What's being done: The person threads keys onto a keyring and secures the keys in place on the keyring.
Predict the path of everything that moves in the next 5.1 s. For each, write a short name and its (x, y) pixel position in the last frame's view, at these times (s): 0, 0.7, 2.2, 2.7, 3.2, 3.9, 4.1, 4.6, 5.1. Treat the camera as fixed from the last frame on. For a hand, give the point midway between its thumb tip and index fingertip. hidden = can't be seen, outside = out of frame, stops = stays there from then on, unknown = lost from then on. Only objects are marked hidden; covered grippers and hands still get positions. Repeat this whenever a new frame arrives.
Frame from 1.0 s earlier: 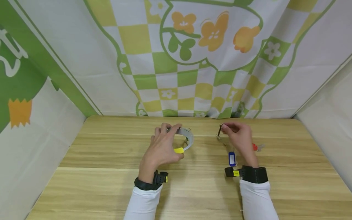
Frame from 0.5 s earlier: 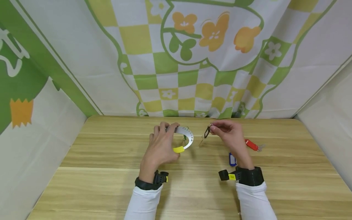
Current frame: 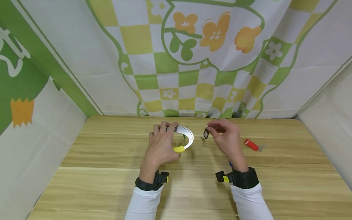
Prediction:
metal keyring with yellow grip: (182, 139) (185, 140) (190, 146) (190, 145) (189, 145) (187, 144) (188, 144) (189, 143) (189, 141)
key with black tag: (206, 135) (200, 140) (193, 145) (195, 147) (193, 146) (192, 146) (192, 146) (193, 145) (194, 143)
left hand: (173, 138) (177, 140) (183, 145) (183, 145) (181, 145) (180, 144) (180, 144) (181, 143) (182, 141)
right hand: (203, 126) (198, 130) (192, 134) (194, 135) (194, 136) (193, 136) (193, 137) (194, 135) (192, 133)

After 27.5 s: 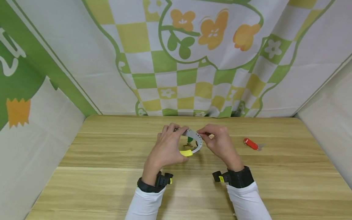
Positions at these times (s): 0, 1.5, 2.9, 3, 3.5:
key with black tag: (196, 144) (191, 136) stops
key with red tag: (252, 144) (252, 144) hidden hidden (244, 139)
left hand: (184, 142) (180, 136) stops
right hand: (193, 133) (212, 129) (238, 142) (237, 141) (237, 138)

